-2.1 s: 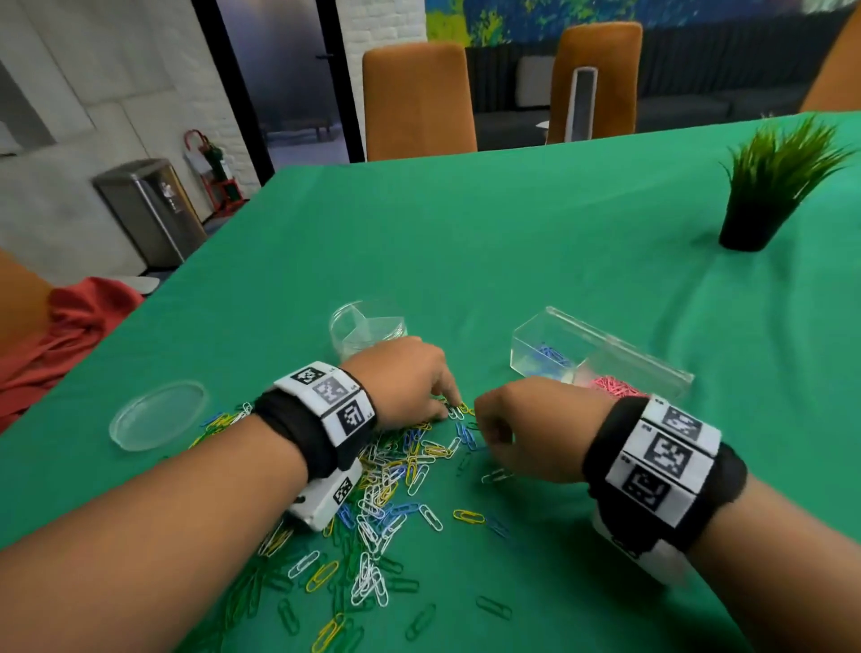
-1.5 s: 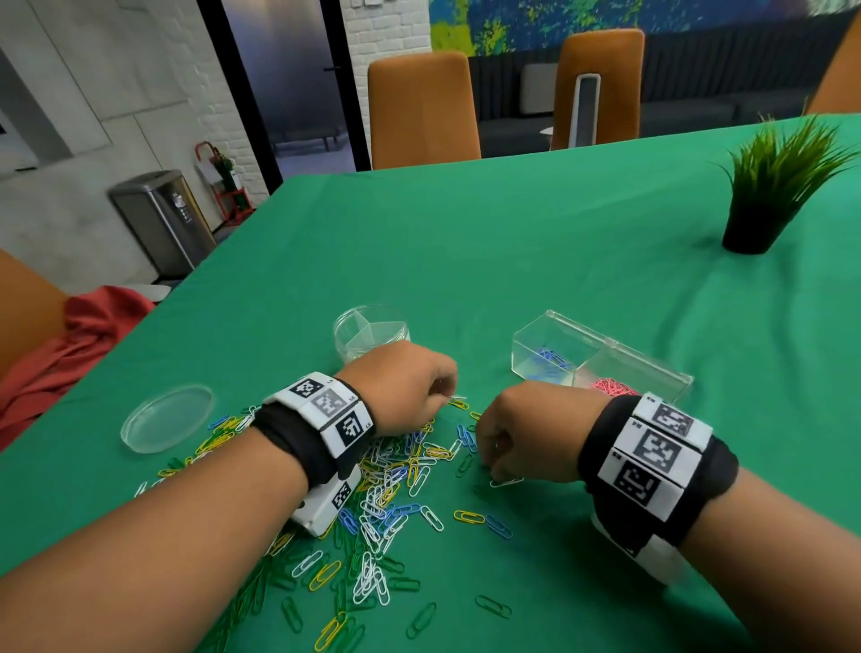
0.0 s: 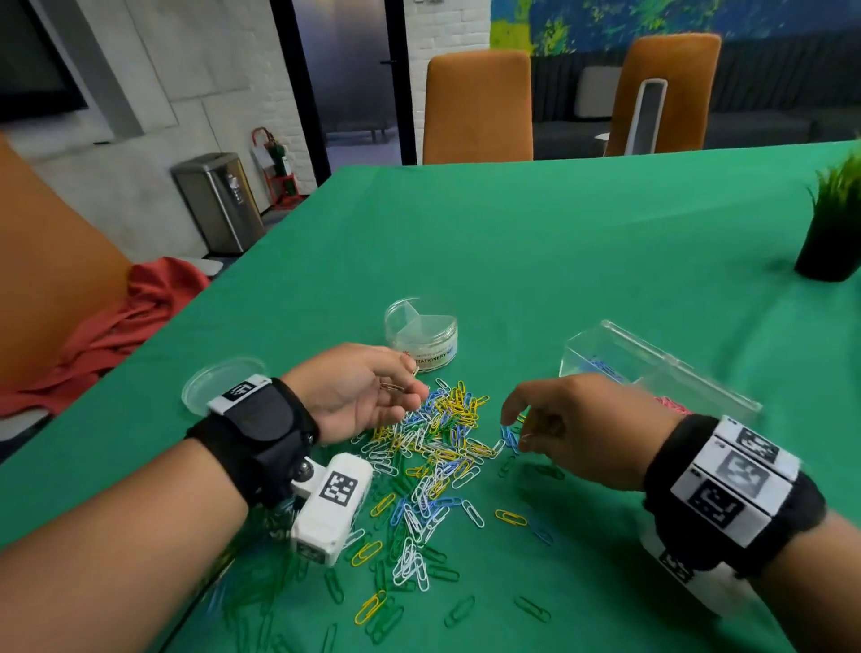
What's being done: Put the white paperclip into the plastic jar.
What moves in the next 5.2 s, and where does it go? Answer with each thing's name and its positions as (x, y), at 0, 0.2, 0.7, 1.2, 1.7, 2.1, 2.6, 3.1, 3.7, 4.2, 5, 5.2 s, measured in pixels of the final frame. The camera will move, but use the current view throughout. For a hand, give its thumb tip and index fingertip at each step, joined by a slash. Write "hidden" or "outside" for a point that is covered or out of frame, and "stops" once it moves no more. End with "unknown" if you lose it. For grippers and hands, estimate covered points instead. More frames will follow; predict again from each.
white paperclip: hidden hidden hidden hidden (380, 414) (279, 397) hidden hidden hidden hidden hidden hidden
left hand: (412, 381)/(416, 370) (406, 399)/(423, 385) (414, 413)/(394, 408) (390, 420)/(387, 424) (370, 415)/(361, 420) (272, 396)/(283, 408) (329, 422)/(295, 429) (315, 387)/(302, 384) (428, 313)/(419, 320) (417, 301)/(447, 306) (441, 333)/(421, 325) (438, 337)/(423, 329)
right hand: (524, 442)/(506, 430) (523, 441)/(507, 419) (505, 419)/(500, 423) (487, 423)/(476, 427) (491, 430)/(473, 433) (476, 429)/(492, 425) (474, 428)/(483, 431) (472, 525)/(455, 484) (470, 460)/(472, 451) (471, 459)/(469, 444) (450, 306)/(430, 311) (427, 318)/(418, 320)

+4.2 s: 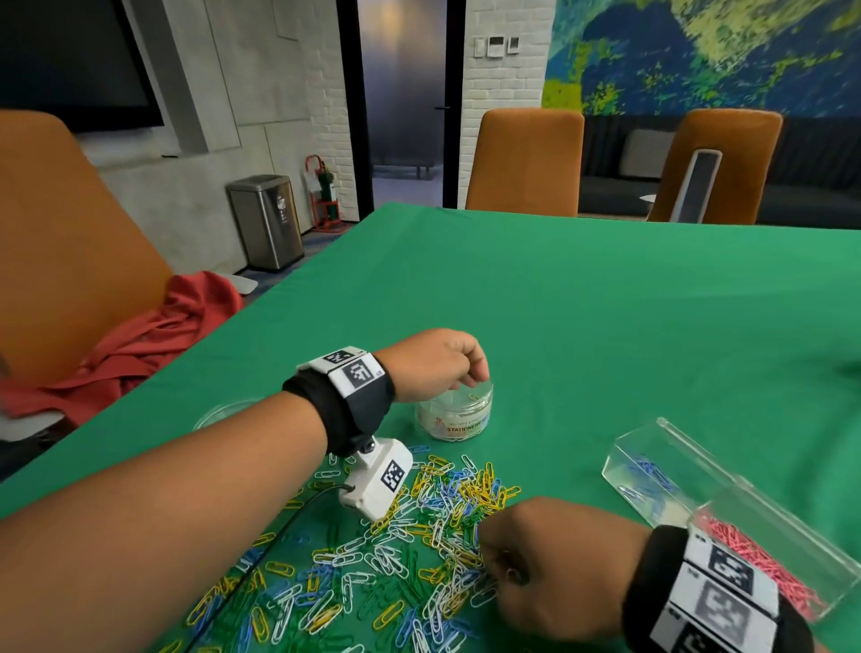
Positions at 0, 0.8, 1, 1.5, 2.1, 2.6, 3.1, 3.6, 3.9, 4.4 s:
white paperclip: hidden hidden hidden hidden hidden hidden hidden (387, 474) (392, 438) (388, 403)
left hand: (452, 367)/(484, 378) (474, 406)/(453, 393) (471, 410)/(454, 396) (471, 408)/(447, 346) (416, 470)/(412, 462) (374, 417)/(373, 438) (404, 463)/(397, 461) (393, 459)/(392, 455) (390, 419)/(384, 433) (387, 409)/(400, 397)
right hand: (500, 582)/(497, 555) (487, 379)/(464, 380) (461, 389)/(450, 388) (478, 459)/(447, 447) (479, 458)/(474, 453) (478, 449)/(439, 436) (469, 452)/(456, 457) (464, 428)/(469, 433) (449, 449)/(416, 451) (433, 471)/(420, 462)

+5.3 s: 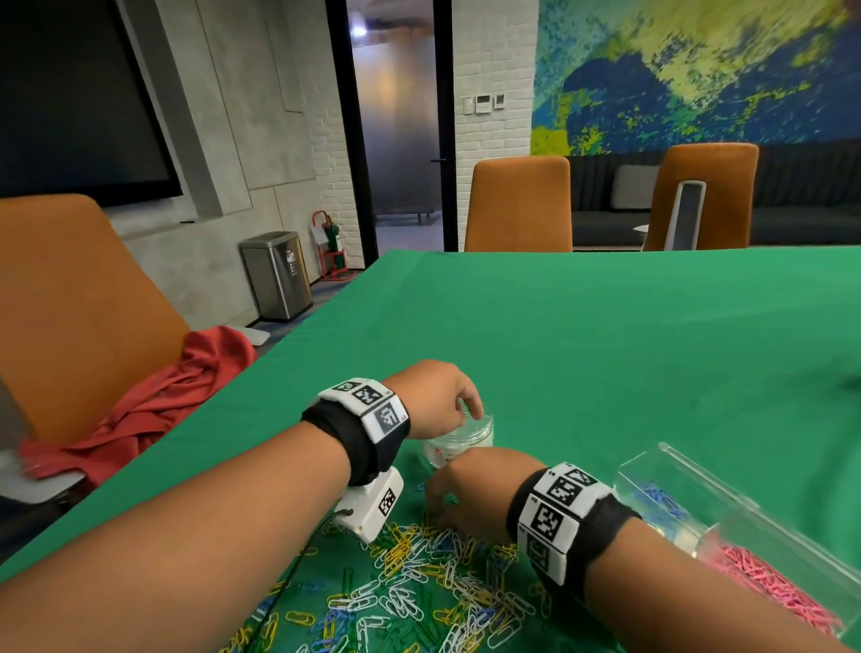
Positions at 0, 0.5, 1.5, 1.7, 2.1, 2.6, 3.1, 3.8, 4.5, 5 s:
left hand: (457, 413)/(482, 419) (437, 401)/(459, 377) (452, 439)/(446, 402) (441, 438)/(435, 391) (435, 410)/(449, 396) (419, 488)/(442, 490) (426, 483)/(425, 489) (401, 530)/(398, 527) (393, 507)/(382, 515) (382, 488)/(398, 498)
right hand: (440, 511)/(428, 509) (454, 470)/(449, 470) (468, 408)/(440, 401) (500, 439)/(501, 441) (499, 471)/(493, 473) (480, 510)/(474, 501) (482, 494)/(477, 496) (486, 493)/(485, 496) (533, 413)/(521, 412) (506, 607)/(512, 575)

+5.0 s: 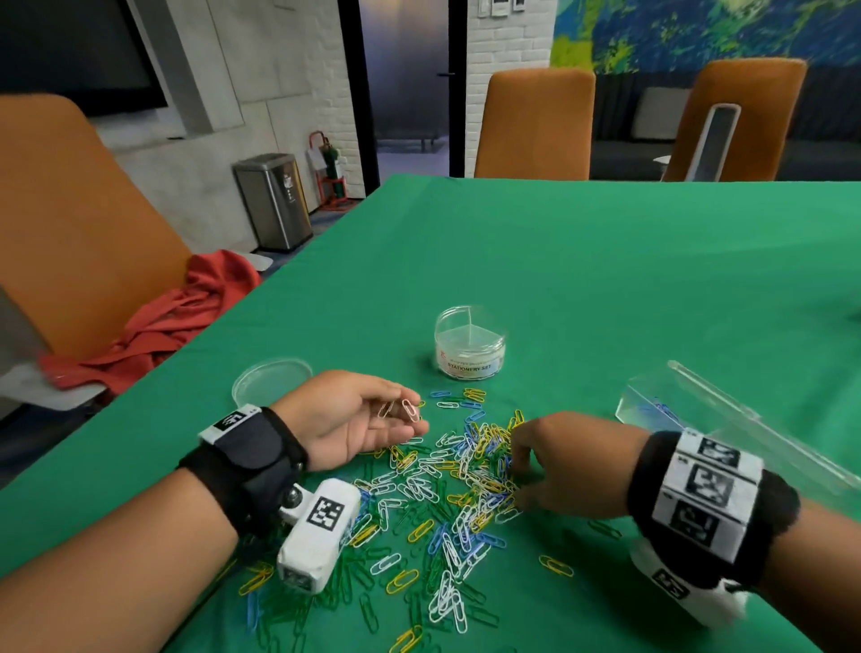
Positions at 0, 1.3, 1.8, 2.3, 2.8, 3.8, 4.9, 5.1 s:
left hand: (401, 394)/(417, 402) (436, 381)/(428, 395) (428, 485)/(422, 472) (408, 429)/(398, 424) (380, 376)/(400, 372) (461, 326)/(484, 326) (448, 461)/(449, 450) (441, 440)/(438, 442)
right hand: (517, 494)/(523, 470) (514, 448)/(508, 450) (519, 453)/(522, 454) (525, 420)/(533, 422) (479, 319)/(486, 331) (568, 462)/(553, 457) (565, 425)/(561, 430) (561, 417)/(559, 415)

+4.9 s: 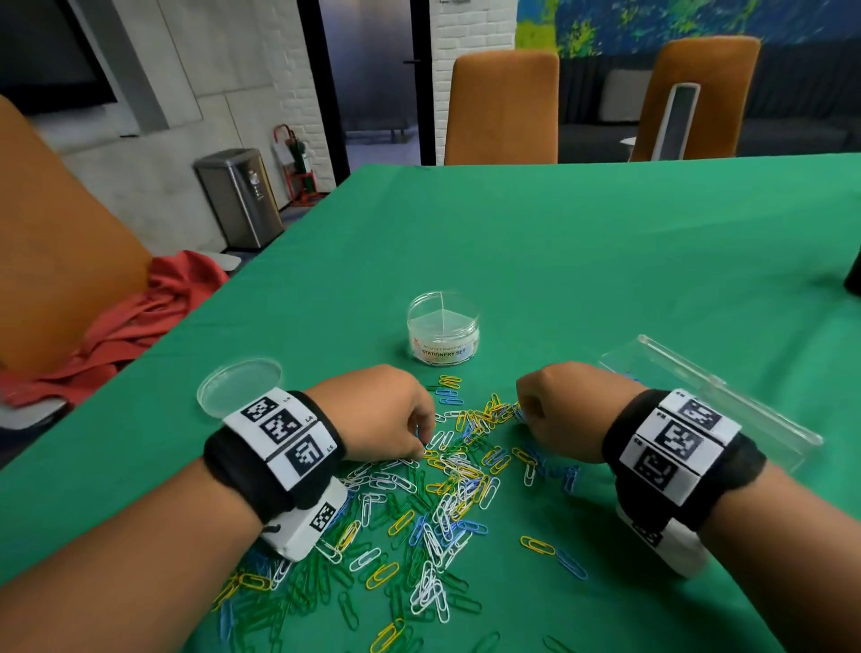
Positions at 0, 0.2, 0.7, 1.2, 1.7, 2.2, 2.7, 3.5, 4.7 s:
left hand: (425, 451)/(425, 440) (417, 430)/(414, 432) (421, 411)/(439, 423) (426, 423)/(415, 428) (434, 397)/(413, 417) (444, 442)/(434, 429) (424, 412)/(414, 411) (450, 448)/(455, 428) (445, 308)/(447, 311)
right hand: (540, 406)/(536, 411) (535, 398)/(533, 396) (533, 445)/(531, 439) (531, 460)/(534, 461) (537, 389)/(524, 386) (494, 399)/(476, 386) (482, 418)/(467, 405) (481, 402)/(499, 398) (459, 395)/(458, 387)

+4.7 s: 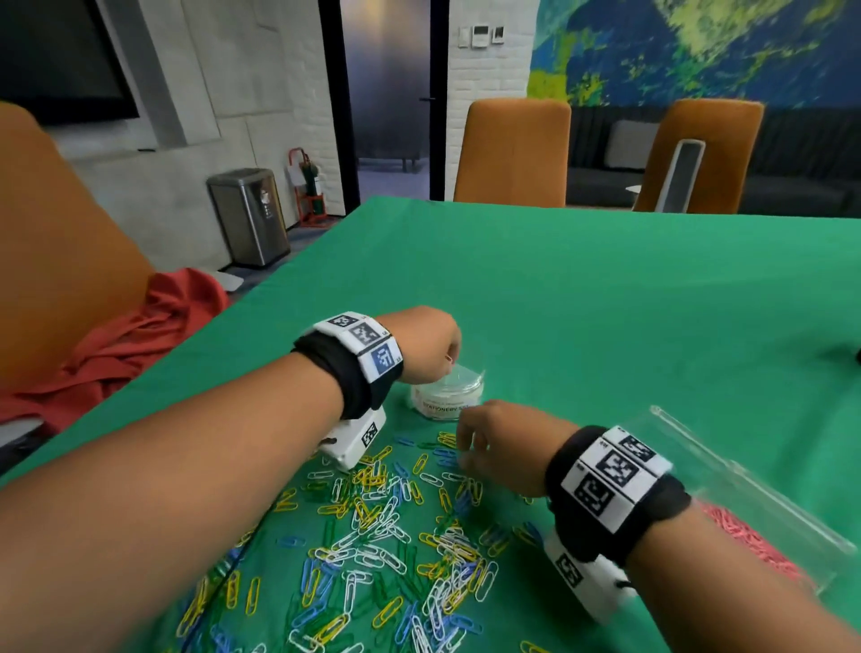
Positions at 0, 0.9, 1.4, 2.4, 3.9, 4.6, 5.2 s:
white paperclip: hidden hidden hidden hidden (469, 425) (496, 399) hidden
left hand: (450, 360)/(451, 362) (430, 457)/(429, 459) (413, 413)/(407, 414) (389, 468)/(391, 453) (346, 437)/(364, 416) (371, 421)/(375, 426) (437, 355)/(442, 347)
right hand: (460, 458)/(458, 448) (458, 460)/(460, 459) (457, 453)/(470, 451) (477, 489)/(481, 472) (450, 415)/(432, 423) (485, 366)/(465, 383) (478, 348)/(443, 350)

